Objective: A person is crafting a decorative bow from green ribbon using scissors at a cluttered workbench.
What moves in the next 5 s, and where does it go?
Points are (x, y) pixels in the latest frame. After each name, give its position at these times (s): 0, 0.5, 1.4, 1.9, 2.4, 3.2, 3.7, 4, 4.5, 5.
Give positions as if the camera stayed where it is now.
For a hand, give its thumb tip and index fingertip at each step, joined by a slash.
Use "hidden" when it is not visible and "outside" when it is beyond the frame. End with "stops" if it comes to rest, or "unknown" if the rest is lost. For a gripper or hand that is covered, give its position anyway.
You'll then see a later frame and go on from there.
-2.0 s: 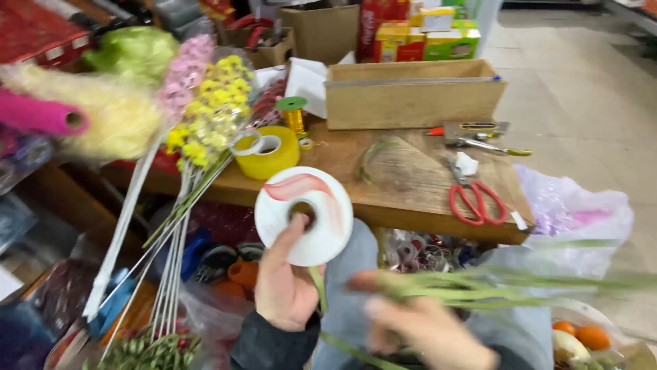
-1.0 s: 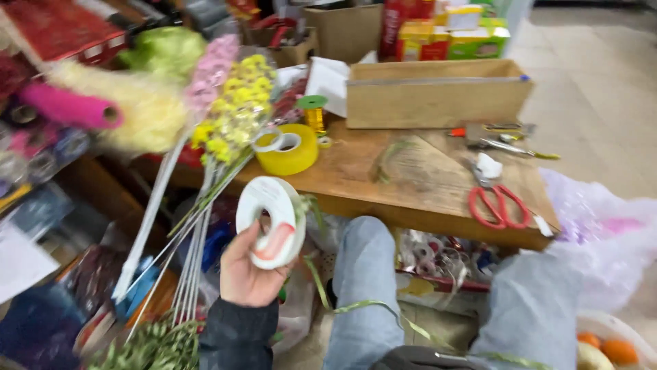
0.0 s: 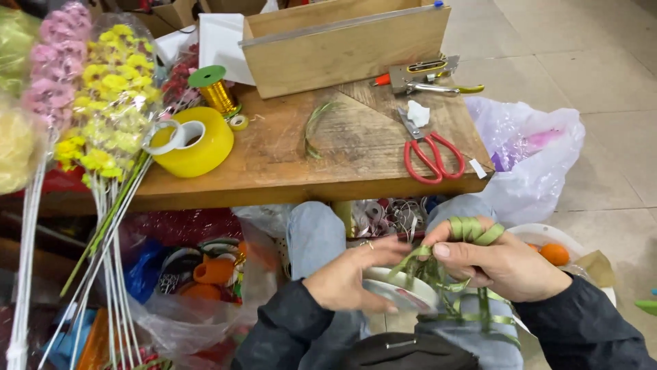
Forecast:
white ribbon spool: (398, 290) (307, 254) (430, 181) (551, 187) stops
long green ribbon: (452, 257) (460, 230) hidden hidden (488, 233) (368, 182) (225, 45) (290, 141) (270, 175) (392, 185)
left hand: (393, 305)/(405, 257) (304, 226)/(313, 210) (469, 129)/(470, 127) (522, 162)/(524, 156) unknown
right hand: (439, 248)/(425, 254) (507, 214)/(485, 213) unknown

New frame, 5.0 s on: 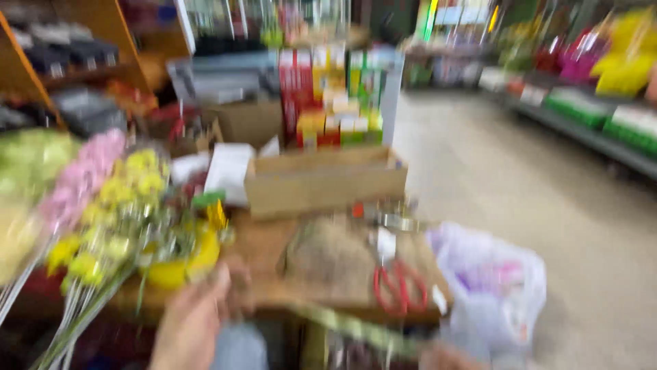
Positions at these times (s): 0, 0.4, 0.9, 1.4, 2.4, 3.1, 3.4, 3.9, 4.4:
long green ribbon: (344, 324) outside outside (286, 347) (364, 202) (354, 209) (360, 218) (367, 211) (351, 207)
left hand: (227, 278)/(242, 271) (199, 335)/(218, 328) (141, 342)/(166, 328) (152, 243)/(174, 235) (355, 219)/(359, 215) (344, 211)/(349, 210) (355, 225)/(360, 223) (371, 223)/(364, 225) (354, 216)/(350, 219)

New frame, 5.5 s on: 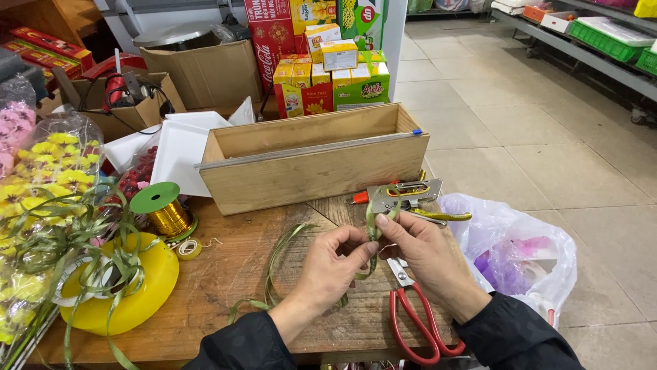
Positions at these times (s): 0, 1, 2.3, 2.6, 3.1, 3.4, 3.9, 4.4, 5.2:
long green ribbon: (374, 228) (373, 228) (367, 256) (371, 249) (372, 247) (371, 246) (371, 247) (366, 235) (368, 243)
left hand: (378, 246)/(371, 252) (370, 244)/(366, 236) (367, 267)/(350, 243) (368, 264)/(350, 244) (373, 262)/(358, 247) (371, 256)/(357, 249) (372, 260)/(374, 249) (366, 248)/(365, 230) (368, 254)/(370, 230)
right hand: (376, 220)/(380, 242) (372, 229)/(381, 242) (376, 260)/(366, 253) (376, 250)/(362, 238) (373, 242)/(370, 225) (371, 245)/(372, 229) (377, 238)/(376, 223) (371, 242)/(366, 234) (371, 244)/(372, 239)

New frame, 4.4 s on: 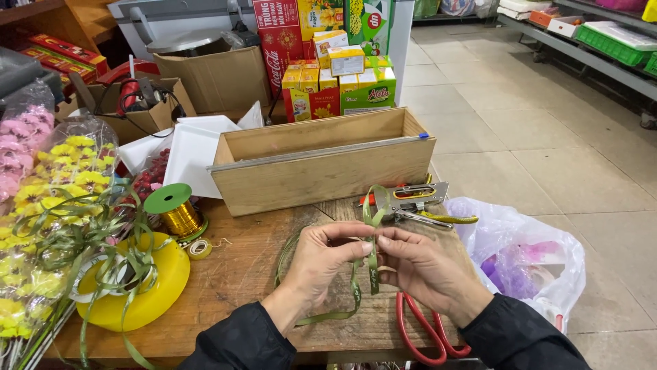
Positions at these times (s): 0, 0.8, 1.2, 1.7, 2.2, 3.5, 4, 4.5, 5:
long green ribbon: (373, 236) (375, 245) (385, 242) (391, 235) (372, 259) (384, 256) (378, 254) (373, 255) (372, 256)
left hand: (372, 249)/(372, 231) (375, 255)/(377, 232) (375, 272)/(375, 244) (324, 257)/(339, 252) (337, 242)/(337, 270) (358, 254)/(363, 231) (366, 259)/(370, 228) stops
right hand: (378, 243)/(373, 236) (378, 246)/(379, 240) (395, 224)/(397, 230) (455, 231)/(453, 227) (355, 286)/(354, 286) (380, 247)/(374, 239) (375, 245)/(370, 242) (375, 248)/(373, 243) (374, 251)/(376, 249)

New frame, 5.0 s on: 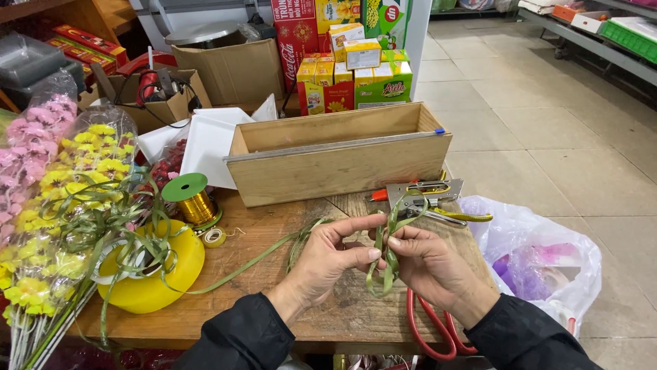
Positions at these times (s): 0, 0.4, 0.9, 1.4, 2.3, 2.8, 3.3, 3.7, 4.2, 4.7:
long green ribbon: (386, 249) (387, 247) (391, 245) (398, 252) (414, 245) (393, 252) (393, 249) (407, 231) (432, 210) (434, 211)
left hand: (379, 255)/(384, 219) (380, 257)/(385, 219) (383, 255)/(387, 217) (368, 255)/(385, 223) (365, 246)/(372, 224) (373, 255)/(382, 223) (374, 258)/(388, 221) (368, 252)/(377, 218) (404, 254)/(395, 230) (331, 209)/(329, 203)
right hand: (388, 244)/(390, 242) (387, 241)/(387, 240) (383, 238)/(386, 233) (392, 247)/(388, 242) (401, 242)/(395, 231) (385, 246)/(379, 247) (380, 247)/(378, 241) (399, 228)/(394, 216) (426, 200)/(425, 196) (431, 198)/(431, 194)

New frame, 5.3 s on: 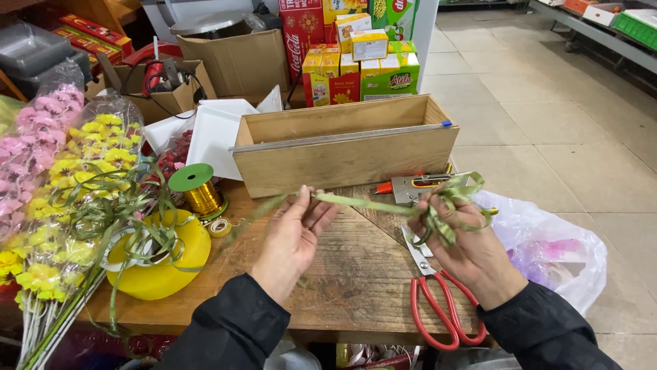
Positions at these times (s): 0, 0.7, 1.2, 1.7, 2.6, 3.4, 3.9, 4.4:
long green ribbon: (439, 211) (398, 238) (398, 242) (399, 241) (407, 257) (429, 243) (405, 243) (401, 241)
left hand: (312, 190)/(313, 195) (365, 227)/(360, 211) (379, 247)/(379, 211) (378, 250)/(382, 212) (367, 236)/(377, 230) (364, 242)/(378, 220) (380, 251)/(383, 215) (380, 252)/(380, 215)
right hand: (431, 195)/(431, 189) (388, 236)/(385, 230) (390, 236)/(384, 231) (385, 237)/(381, 235) (411, 235)/(402, 242) (414, 236)/(401, 225) (393, 234)/(388, 222) (395, 235)/(386, 221)

